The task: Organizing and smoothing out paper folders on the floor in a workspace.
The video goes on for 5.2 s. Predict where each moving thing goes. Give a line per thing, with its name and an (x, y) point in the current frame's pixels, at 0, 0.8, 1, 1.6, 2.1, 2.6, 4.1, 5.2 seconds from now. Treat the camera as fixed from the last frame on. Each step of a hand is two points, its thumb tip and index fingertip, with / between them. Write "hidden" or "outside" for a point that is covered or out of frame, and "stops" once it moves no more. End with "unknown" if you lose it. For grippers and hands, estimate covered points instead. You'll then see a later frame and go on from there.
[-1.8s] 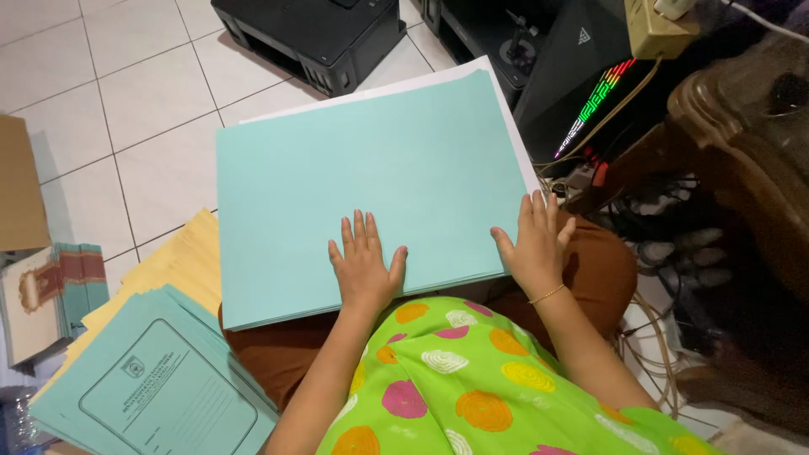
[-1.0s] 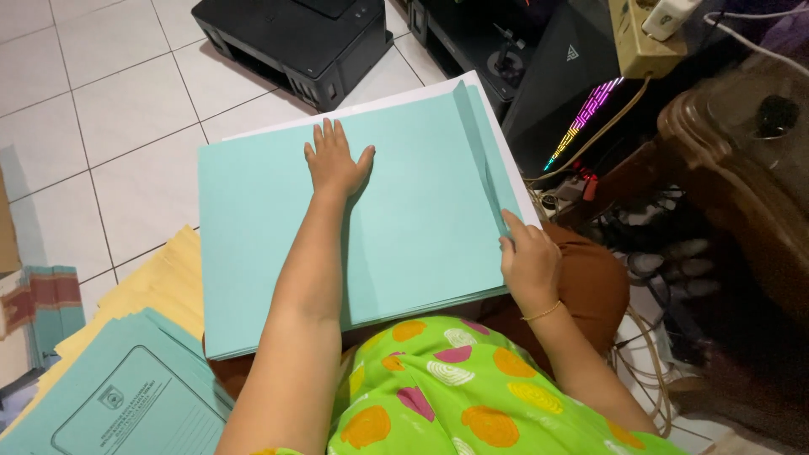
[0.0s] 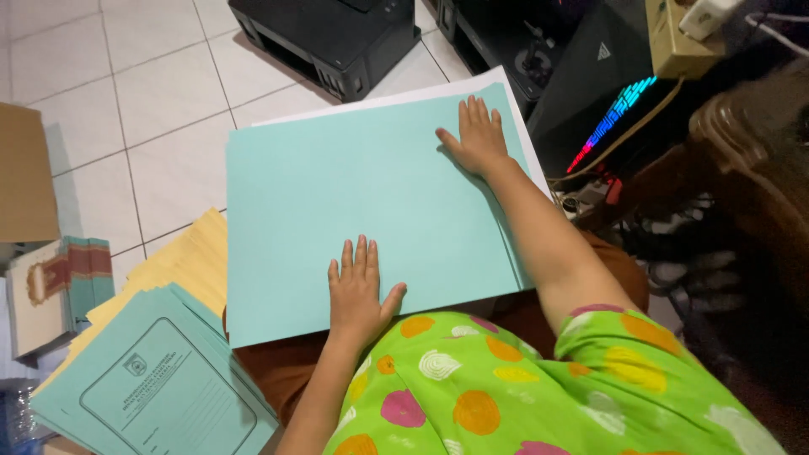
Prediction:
light teal paper folder: (369, 212) (364, 224) (362, 226) (323, 236) (333, 231) (372, 220) (382, 220) (383, 225)
left hand: (403, 284)/(373, 244) (398, 151)/(361, 133) (402, 191)/(371, 167) (204, 341)/(180, 337) (315, 260)/(298, 229) (394, 223)/(364, 196) (366, 230)/(350, 208) (366, 234)/(352, 213)
right hand: (434, 128)/(462, 103) (463, 254)/(488, 215) (462, 255)/(486, 216) (416, 257)/(443, 214) (408, 243)/(423, 203) (475, 195)/(461, 182) (399, 277)/(389, 243) (436, 270)/(442, 235)

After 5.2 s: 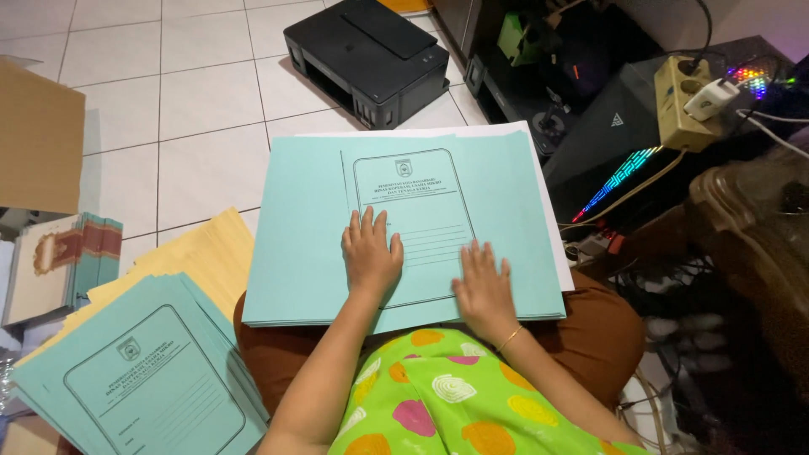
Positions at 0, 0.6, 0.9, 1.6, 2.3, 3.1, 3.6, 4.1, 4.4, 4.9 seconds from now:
left hand: (395, 235)/(383, 215) (392, 235)/(381, 214) (391, 234)/(379, 214) (425, 208)/(396, 183) (388, 231)/(360, 208) (422, 178)/(404, 156) (374, 177)/(350, 160) (403, 298)/(381, 263) (448, 255)/(431, 224) (378, 163)/(353, 147)
right hand: (455, 279)/(463, 249) (396, 172)/(395, 153) (435, 171)/(445, 153) (454, 289)/(457, 256) stops

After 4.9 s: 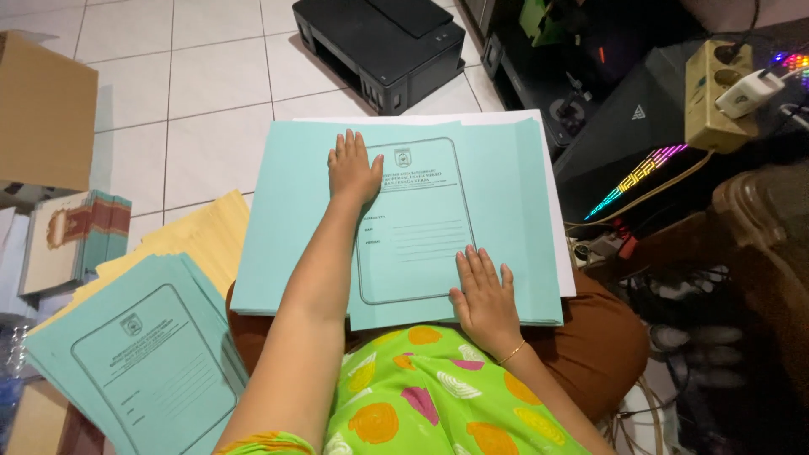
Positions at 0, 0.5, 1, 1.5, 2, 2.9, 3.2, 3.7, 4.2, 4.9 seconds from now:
light teal paper folder: (411, 219) (407, 222) (376, 236) (124, 350) (127, 378) (149, 355) stops
light teal paper folder: (512, 212) (512, 212) (512, 212) (512, 212) (512, 212) (512, 212) (392, 215) (391, 217) (379, 225) (372, 229)
left hand: (382, 156)/(358, 138) (386, 307)/(374, 270) (334, 316)/(318, 294) outside/(75, 452) outside (412, 260)/(383, 221) (410, 258)/(382, 219) (412, 257)/(383, 219) (400, 267)/(366, 232) (393, 181)/(358, 158)
right hand: (452, 290)/(456, 255) (451, 288)/(460, 254) (475, 274)/(475, 251) (206, 334)/(206, 321) (177, 387)/(198, 362) (476, 267)/(506, 237) (472, 220)/(503, 196) (463, 153)/(490, 139) (467, 277)/(506, 243) (461, 282)/(507, 237)

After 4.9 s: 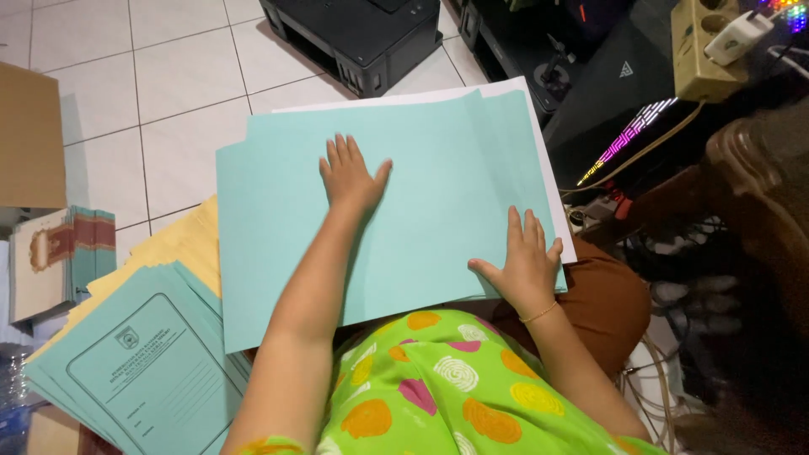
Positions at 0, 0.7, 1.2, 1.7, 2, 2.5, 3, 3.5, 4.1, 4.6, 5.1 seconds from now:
light teal paper folder: (373, 215) (355, 214) (357, 219) (355, 215) (355, 214) (345, 217) (331, 219) (397, 198) stops
left hand: (389, 162)/(349, 141) (408, 265)/(373, 230) (410, 269)/(374, 231) (406, 225)/(364, 197) (387, 165)/(352, 143) (241, 305)/(209, 308) (230, 290)/(174, 227) (397, 230)/(378, 204) (403, 238)/(366, 202) (401, 233)/(365, 201) (393, 230)/(364, 200)
right hand: (471, 261)/(514, 210) (461, 258)/(478, 223) (424, 116)/(447, 96) (463, 257)/(483, 217) (463, 254)/(482, 217) (443, 255)/(464, 216) (449, 226)/(457, 190) (474, 198)/(488, 169) (374, 174)/(383, 141) (408, 146)/(428, 123) (426, 273)/(422, 239)

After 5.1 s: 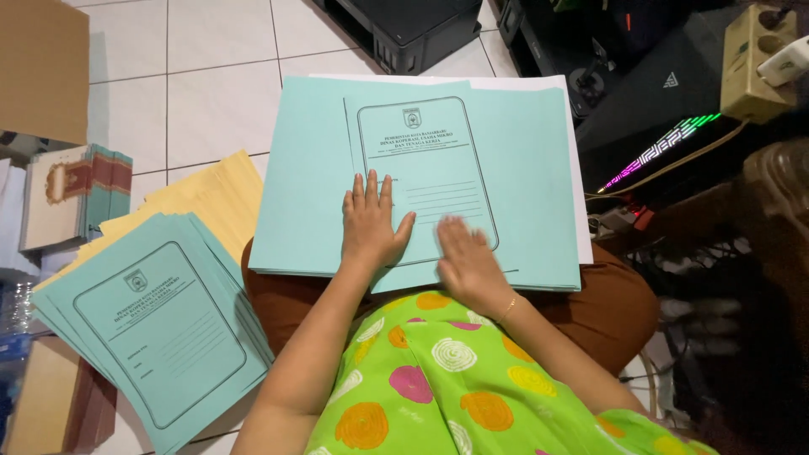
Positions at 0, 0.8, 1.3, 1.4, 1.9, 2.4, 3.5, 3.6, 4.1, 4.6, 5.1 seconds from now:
left hand: (413, 212)/(386, 179) (403, 213)/(387, 181) (403, 212)/(388, 181) (403, 213)/(386, 182) (403, 213)/(383, 182) (414, 208)/(380, 175) (417, 258)/(389, 220) (436, 257)/(412, 216) (432, 130)/(422, 102) (392, 175)/(363, 150) (452, 243)/(438, 205)
right hand: (440, 259)/(439, 225) (450, 134)/(455, 114) (448, 258)/(448, 224) (427, 259)/(418, 225) (426, 110)/(430, 88) (473, 227)/(476, 199) (472, 243)/(475, 211) stops

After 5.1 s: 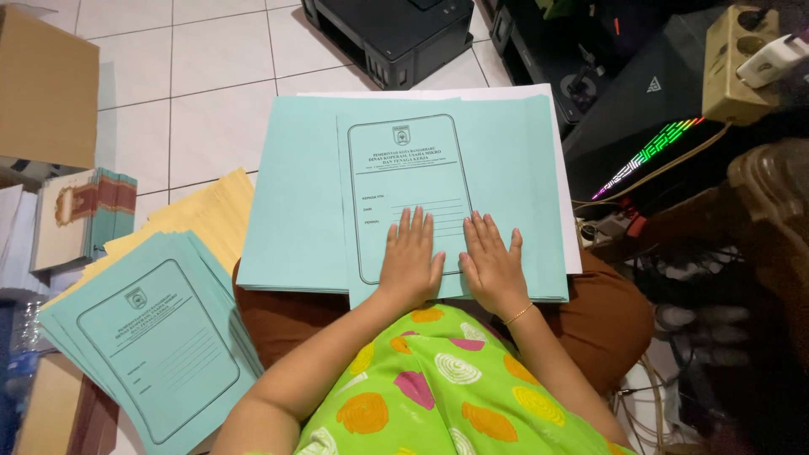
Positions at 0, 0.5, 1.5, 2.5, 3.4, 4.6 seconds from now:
light teal paper folder: (410, 198) (411, 198) (331, 217) (124, 365) (168, 327) (168, 327)
light teal paper folder: (514, 183) (514, 183) (514, 183) (514, 183) (402, 196) (400, 193)
left hand: (442, 253)/(429, 216) (395, 130)/(372, 108) (338, 272)/(307, 245) (122, 416)/(90, 432) (416, 240)/(390, 201) (409, 235)/(381, 200)
right hand: (462, 253)/(464, 222) (460, 253)/(462, 221) (384, 271)/(395, 224) (230, 383)/(210, 361) (484, 233)/(514, 211) (500, 241)/(544, 219)

